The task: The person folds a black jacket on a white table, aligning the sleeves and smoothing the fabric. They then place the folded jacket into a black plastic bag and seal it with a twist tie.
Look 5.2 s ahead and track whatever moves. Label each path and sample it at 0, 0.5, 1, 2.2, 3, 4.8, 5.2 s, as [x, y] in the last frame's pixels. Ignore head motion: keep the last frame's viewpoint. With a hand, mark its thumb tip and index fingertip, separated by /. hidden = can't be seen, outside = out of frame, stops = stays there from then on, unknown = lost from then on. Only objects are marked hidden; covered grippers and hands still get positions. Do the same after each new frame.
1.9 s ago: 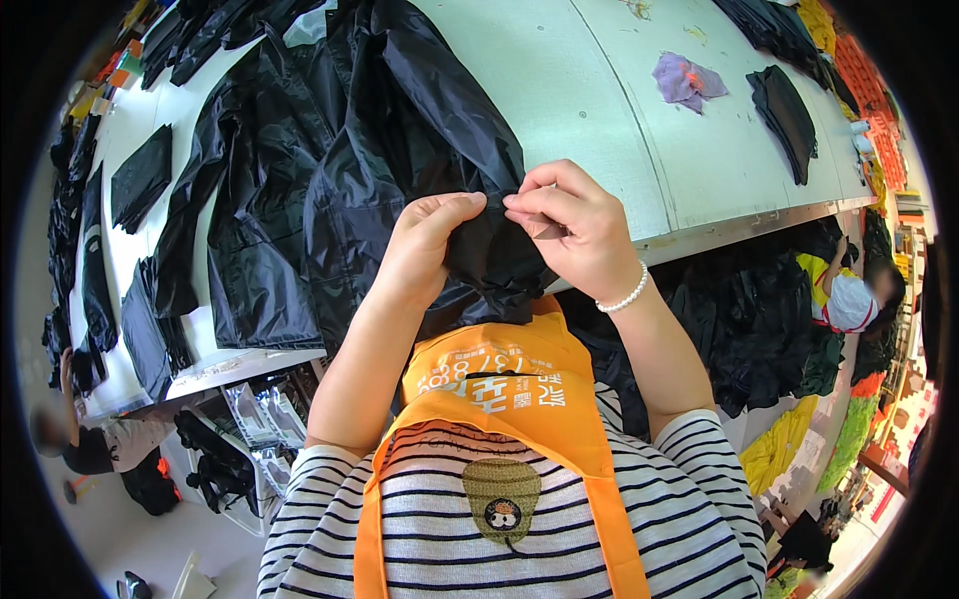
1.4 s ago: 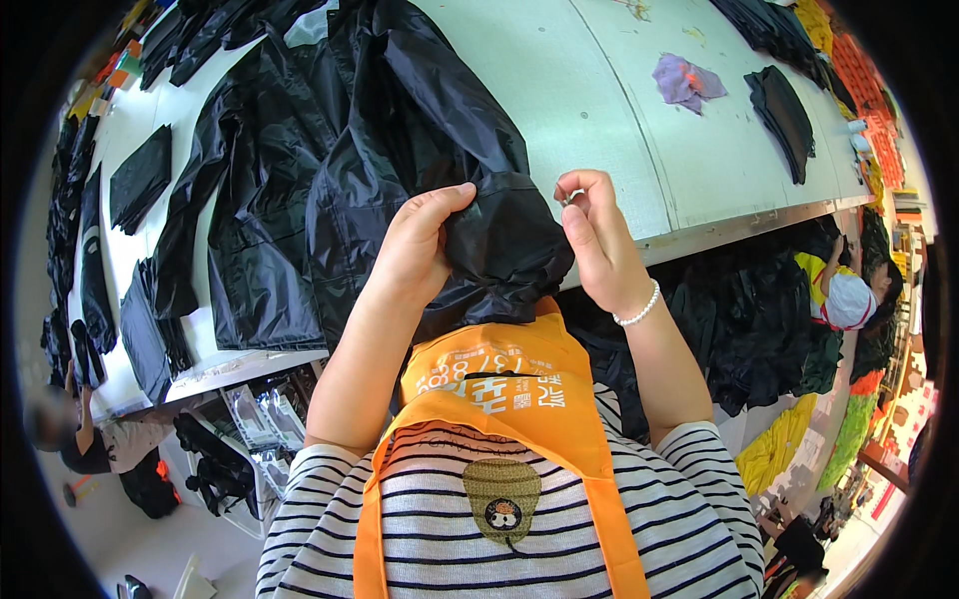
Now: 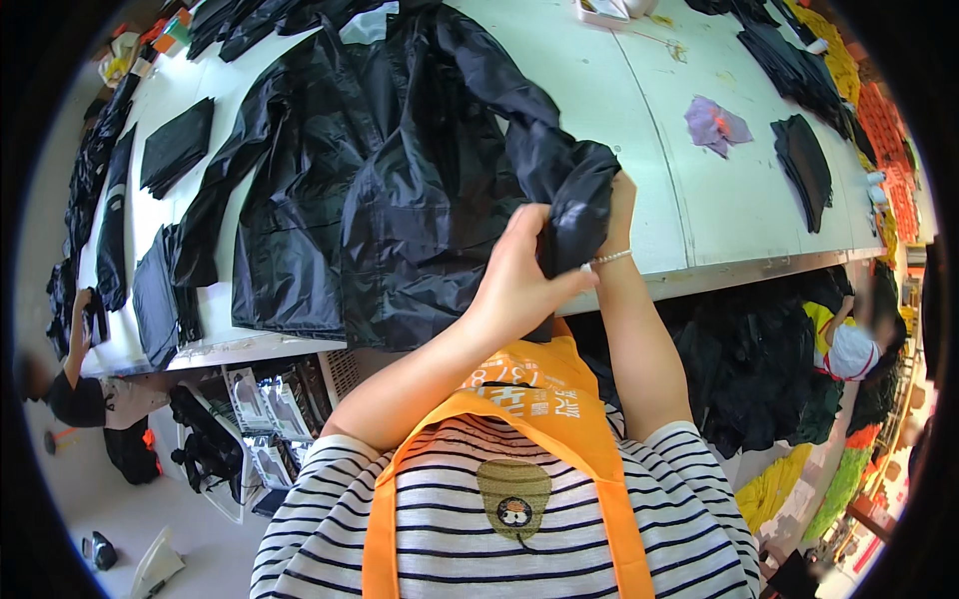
black jacket: [382, 180] [393, 192] [384, 201] [378, 214] [407, 176] [365, 197] [372, 197]
small thread snips: hidden [665, 201] hidden [591, 308] [641, 217] [705, 172] [705, 172]
left hand: [574, 261]/[555, 223] [567, 274]/[547, 285] [466, 222]/[443, 227] [526, 296]/[524, 293] [575, 358]/[574, 342] [371, 247]/[376, 251] [343, 234]/[356, 236]
right hand: [584, 166]/[578, 164] [611, 197]/[632, 213] [615, 305]/[642, 328] [568, 321]/[579, 296] [632, 221]/[634, 203] [401, 330]/[404, 288] [422, 332]/[421, 291]

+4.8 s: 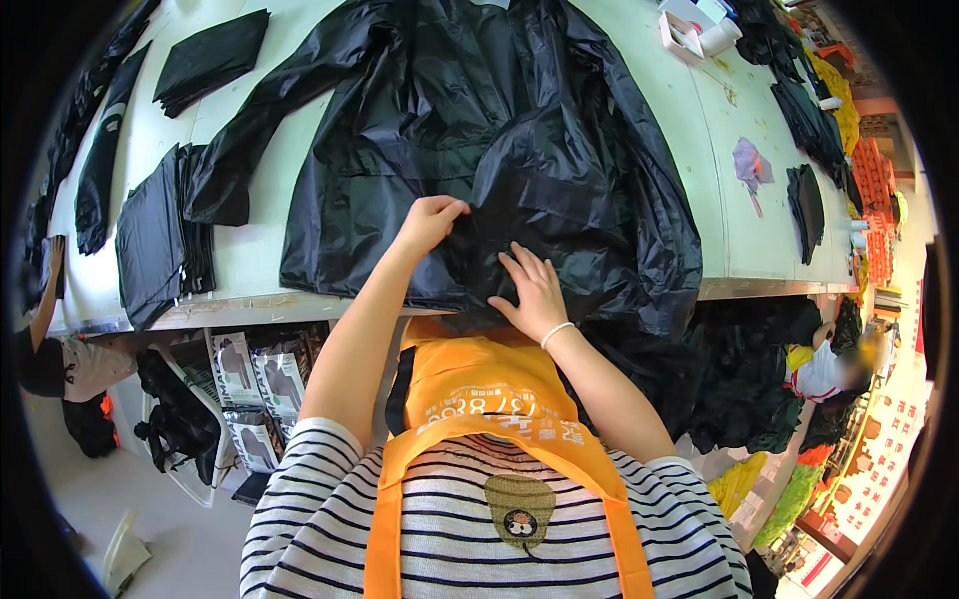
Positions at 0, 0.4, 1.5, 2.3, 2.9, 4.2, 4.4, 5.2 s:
black jacket: [472, 150] [491, 152] [489, 166] [543, 180] [479, 183] [493, 186] [493, 186] [500, 190]
left hand: [464, 205]/[463, 210] [453, 182]/[469, 188] [404, 387]/[392, 369] [323, 231]/[323, 204] [458, 310]/[469, 310] [509, 299]/[509, 307] [509, 299]/[505, 307] [495, 298]/[499, 299]
right hand: [490, 297]/[501, 253] [509, 302]/[517, 260] [496, 284]/[507, 256] [732, 256]/[723, 248] [519, 300]/[513, 305] [494, 334]/[513, 324] [501, 334]/[513, 331] [515, 327]/[511, 331]

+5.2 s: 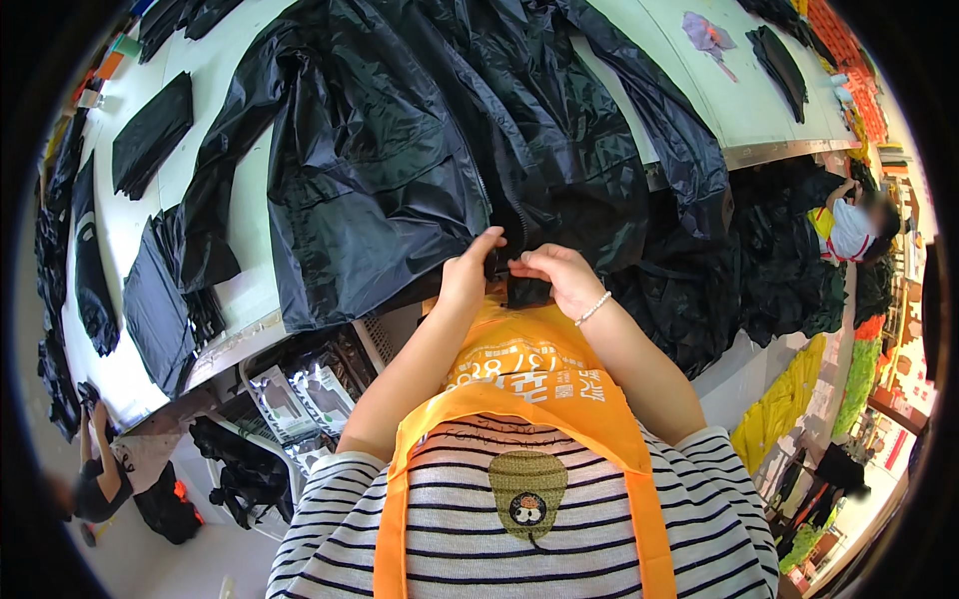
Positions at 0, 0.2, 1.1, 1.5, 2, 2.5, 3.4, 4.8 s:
black jacket: [457, 127] [458, 125] [443, 137] [445, 135] [445, 137] [455, 151] [468, 100] [461, 95]
left hand: [493, 233]/[499, 234] [465, 233]/[478, 232] [470, 251]/[475, 254] [475, 250]/[472, 248] [480, 273]/[476, 267] [522, 335]/[496, 310] [504, 160]/[502, 163] [443, 130]/[414, 145]
right hand: [523, 255]/[522, 261] [512, 251]/[511, 257] [490, 251]/[484, 255] [492, 247]/[485, 251] [494, 255]/[498, 259] [468, 116]/[462, 111] [450, 17]/[451, 16] [460, 114]/[481, 111]

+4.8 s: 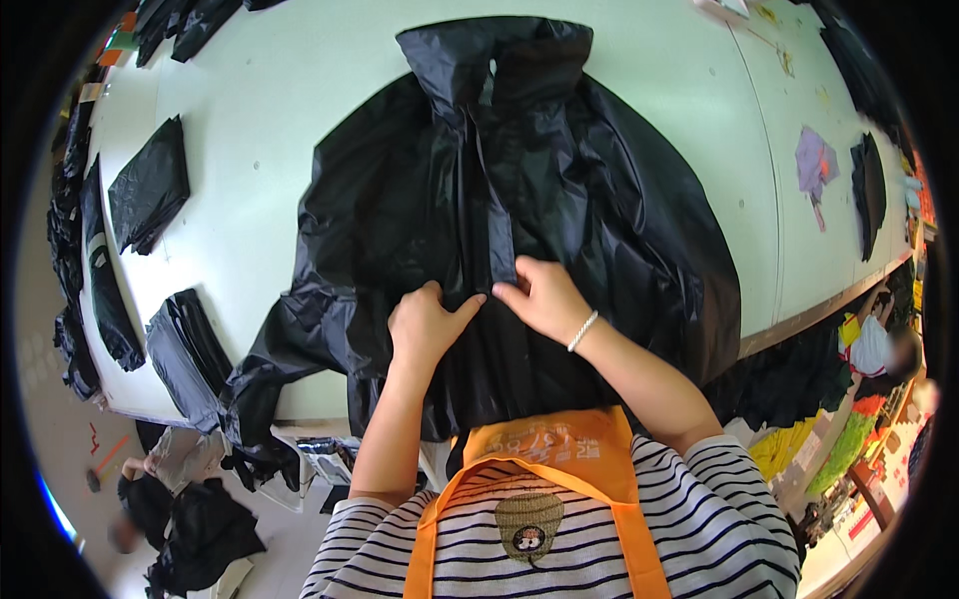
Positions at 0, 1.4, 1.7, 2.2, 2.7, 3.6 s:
black jacket: [502, 247] [501, 275] [501, 275] [493, 226] [493, 224] [491, 271]
left hand: [474, 295]/[439, 308] [449, 334]/[419, 307] [384, 353]/[345, 329] [319, 221]/[291, 197] [503, 289]/[471, 312] [486, 338]/[489, 329]
right hand: [496, 287]/[521, 282] [518, 331]/[527, 309] [643, 315]/[682, 281] [606, 96]/[632, 64] [537, 295]/[548, 288] [502, 307]/[513, 293]

